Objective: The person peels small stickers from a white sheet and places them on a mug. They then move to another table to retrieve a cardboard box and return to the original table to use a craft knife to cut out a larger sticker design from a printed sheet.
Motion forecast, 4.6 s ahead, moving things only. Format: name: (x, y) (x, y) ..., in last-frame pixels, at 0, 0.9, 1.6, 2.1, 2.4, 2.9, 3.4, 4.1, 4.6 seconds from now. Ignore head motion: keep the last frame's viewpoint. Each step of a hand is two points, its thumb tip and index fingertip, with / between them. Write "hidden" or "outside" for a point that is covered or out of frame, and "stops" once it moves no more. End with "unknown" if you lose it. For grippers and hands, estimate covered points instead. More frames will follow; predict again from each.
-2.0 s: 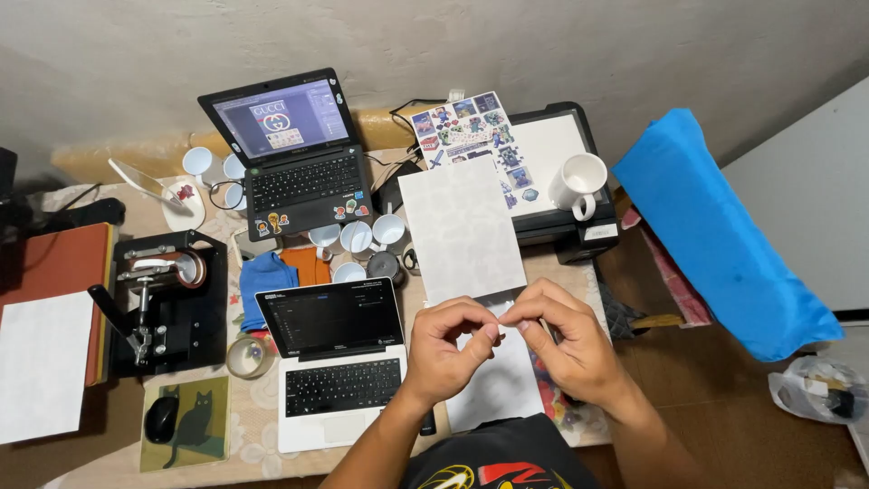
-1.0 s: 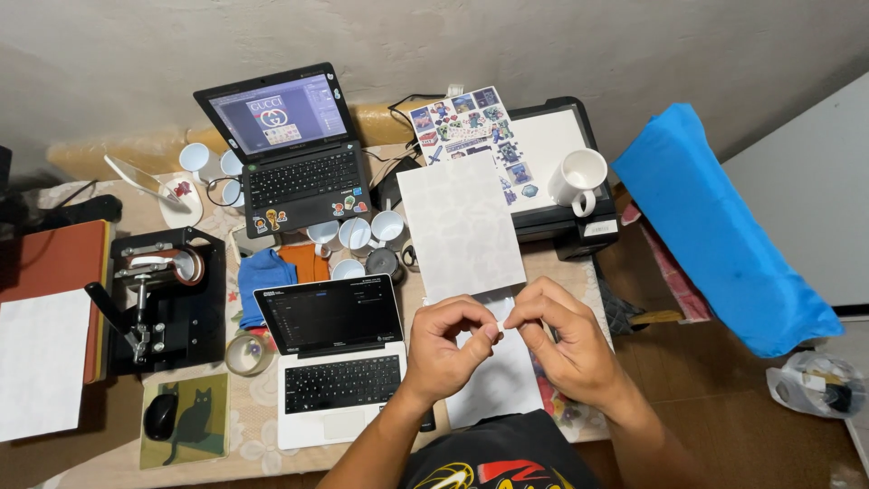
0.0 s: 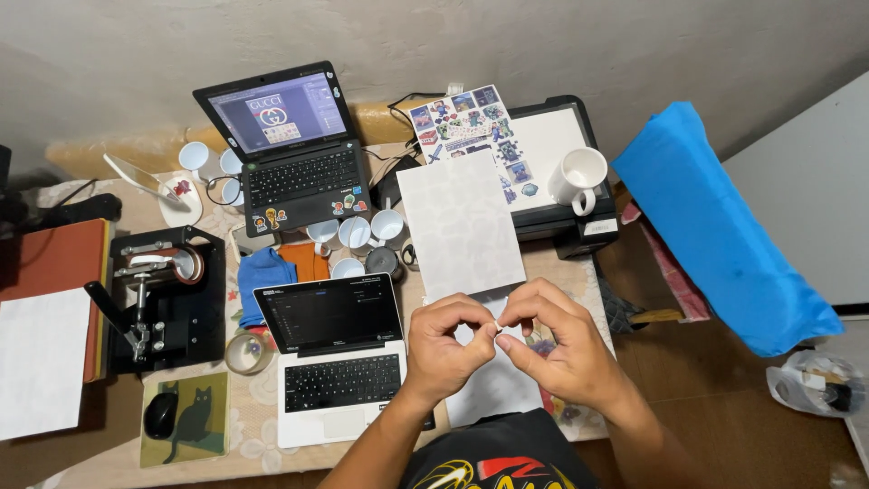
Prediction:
white sheet with faint sticker outlines: (460, 225) (460, 225) (456, 221) (451, 237) (451, 245) (463, 273) (468, 284) (471, 281) (476, 283)
small adhesive strip: (497, 327) (530, 275) (505, 265) (508, 272) (515, 271) (546, 202) (516, 187) (519, 190) (524, 195)
left hand: (494, 325)/(494, 331) (396, 251)/(400, 247) (402, 223)/(410, 213) (421, 236)/(409, 221) (424, 251)/(414, 241) (434, 265)/(426, 258) (442, 277)/(435, 273) (446, 270)/(436, 270) (451, 267)/(440, 270)
right hand: (500, 338)/(500, 326) (551, 268)/(549, 265) (512, 262)/(510, 259) (523, 268)/(513, 267) (531, 266)/(515, 267) (559, 197)/(559, 185) (523, 182)/(524, 161) (525, 190)/(525, 173) (533, 193)/(527, 184)

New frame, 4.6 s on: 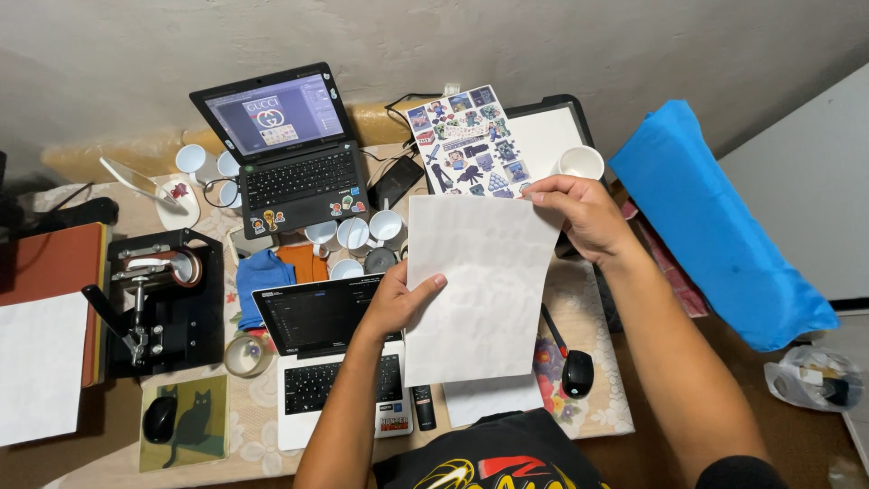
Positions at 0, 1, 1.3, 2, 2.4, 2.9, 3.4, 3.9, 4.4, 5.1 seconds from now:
white sheet with faint sticker outlines: (479, 288) (482, 300) (482, 304) (478, 309) (478, 308) (479, 306) (483, 304) (470, 249) (473, 219) (472, 217)
small adhesive strip: (524, 198) (535, 209) (540, 205) (539, 227) hidden hidden hidden hidden hidden hidden
left hand: (452, 271)/(441, 274) (450, 284)/(442, 284) (451, 288)/(444, 290) (451, 292)/(442, 296) (452, 292)/(444, 294) (453, 291)/(443, 294) (453, 286)/(446, 289) (433, 236)/(429, 231) (433, 224)/(407, 220) (413, 250)/(397, 246)
right hand: (533, 195)/(527, 187) (535, 211)/(534, 194) (551, 185)/(538, 176) (538, 213)/(531, 172) (532, 235)/(531, 167) (538, 222)/(533, 173) (539, 221)/(533, 184) (581, 193)/(580, 171) (566, 205)/(572, 193) (568, 200)/(569, 191)

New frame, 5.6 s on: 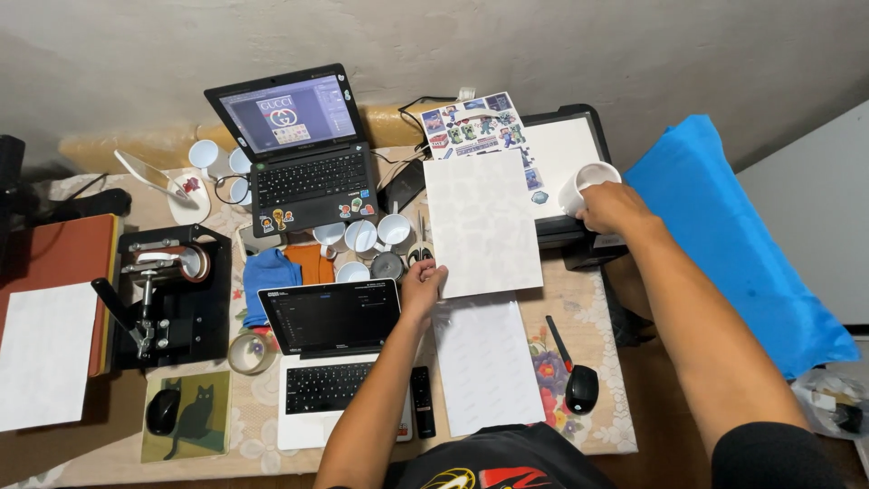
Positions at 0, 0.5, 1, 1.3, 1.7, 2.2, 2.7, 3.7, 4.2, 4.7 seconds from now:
small adhesive strip: hidden hidden (587, 187) (582, 188) (594, 177) (506, 298) (501, 318) stops
left hand: (443, 268)/(435, 262) (443, 275)/(436, 268) (438, 277)/(427, 264) (436, 278)/(424, 266) (427, 281)/(415, 272) (502, 307)/(506, 303) (494, 322)/(505, 322) (496, 327)/(506, 328) (491, 327)/(501, 326) (489, 326)/(499, 325)
right hand: (580, 214)/(585, 208) (580, 209)/(582, 197) (590, 186)/(591, 180) (586, 188)/(589, 182) (597, 170)/(605, 171) (511, 278)/(520, 280) (507, 318)/(506, 310) (509, 320)/(505, 313) (506, 322)/(498, 320) (501, 328)/(496, 324)

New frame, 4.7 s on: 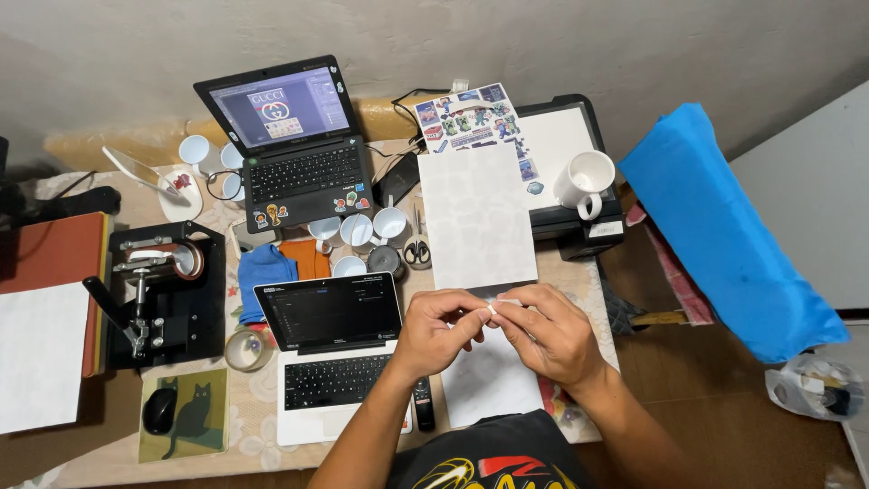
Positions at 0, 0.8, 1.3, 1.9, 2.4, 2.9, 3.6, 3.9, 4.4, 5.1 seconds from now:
white sheet with faint sticker outlines: (477, 216) (477, 216) (477, 216) (477, 216) (474, 211) (472, 229) (519, 313) (506, 308) (511, 310) (512, 315)
small adhesive strip: (496, 306) (493, 308) (508, 284) (521, 260) (517, 245) (528, 270) (534, 191) (514, 209) (510, 215) hidden
left hand: (486, 313)/(496, 312) (490, 310)/(497, 315) (472, 285)/(474, 290) (401, 195)/(404, 190) (427, 201)/(422, 199) (435, 218)/(430, 211) (476, 280)/(473, 278) (473, 275)/(472, 275) (472, 272)/(470, 275) (471, 265)/(471, 278)
right hand: (498, 313)/(493, 309) (499, 313)/(493, 307) (535, 277)/(524, 282) (528, 244)/(527, 245) (529, 231)/(517, 238) (552, 262)/(527, 264) (544, 182)/(540, 171) (519, 204)/(506, 199) (519, 206)/(503, 205) (519, 231)/(510, 225)

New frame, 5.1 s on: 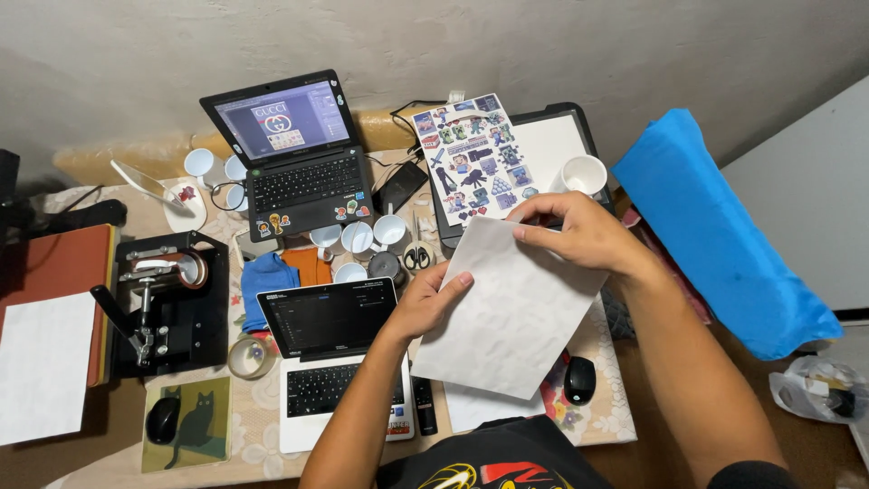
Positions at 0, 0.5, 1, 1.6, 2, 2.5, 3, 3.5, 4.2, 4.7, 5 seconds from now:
white sheet with faint sticker outlines: (509, 306) (512, 302) (521, 313) (497, 291) (487, 304) (485, 280) (483, 291) (484, 282) (482, 265) (491, 248) (505, 232)
left hand: (471, 268)/(471, 280) (496, 267)/(487, 284) (489, 250)/(489, 259) (465, 234)/(474, 240) (485, 260)/(484, 264) (484, 275)/(469, 249) (482, 283)/(470, 248) (471, 275)/(459, 241) (411, 215)/(386, 196) (414, 168)/(399, 154) (382, 177)/(432, 179)
right hand: (516, 233)/(507, 228) (508, 247)/(501, 247) (497, 236)/(495, 227) (477, 272)/(469, 239) (488, 252)/(492, 248) (487, 263)/(494, 268) (489, 271)/(496, 275) (507, 254)/(514, 236) (532, 288)/(531, 274) (542, 259)/(541, 251) (561, 250)/(558, 241)

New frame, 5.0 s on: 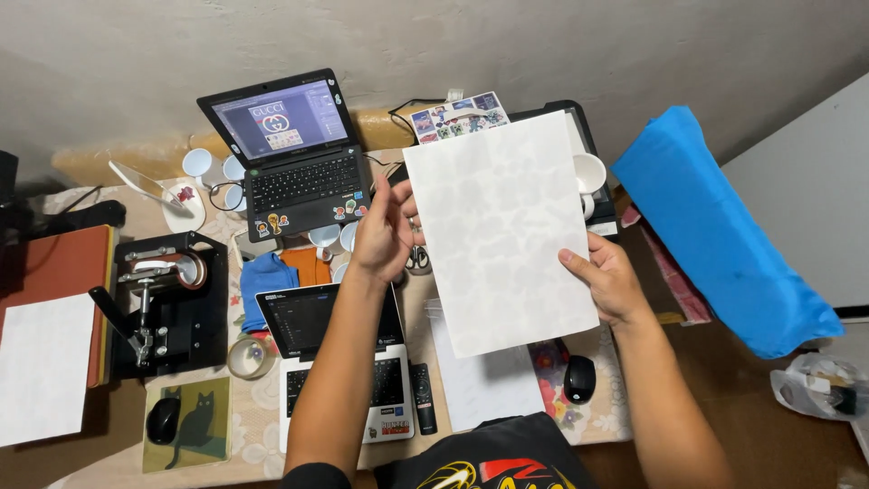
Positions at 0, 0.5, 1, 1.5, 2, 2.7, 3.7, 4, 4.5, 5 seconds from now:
white sheet with faint sticker outlines: (502, 234) (512, 208) (511, 199) (489, 219) (467, 243) (459, 223) stops
left hand: (379, 178)/(430, 180) (445, 247)/(447, 220) (441, 227)/(440, 215) (431, 207)/(433, 200) (424, 210)/(425, 206) (412, 214)/(413, 210) (423, 240)/(415, 241) (428, 243)/(421, 244) (427, 246)/(421, 246) (393, 244)/(415, 252)
right hand: (560, 250)/(556, 241) (566, 229)/(564, 223) (574, 218)/(563, 215) (529, 265)/(523, 268) (574, 234)/(576, 228) (571, 191)/(566, 192) (556, 196)/(569, 205) (556, 204)/(574, 202) (559, 202)/(569, 197) (573, 184)/(574, 176)

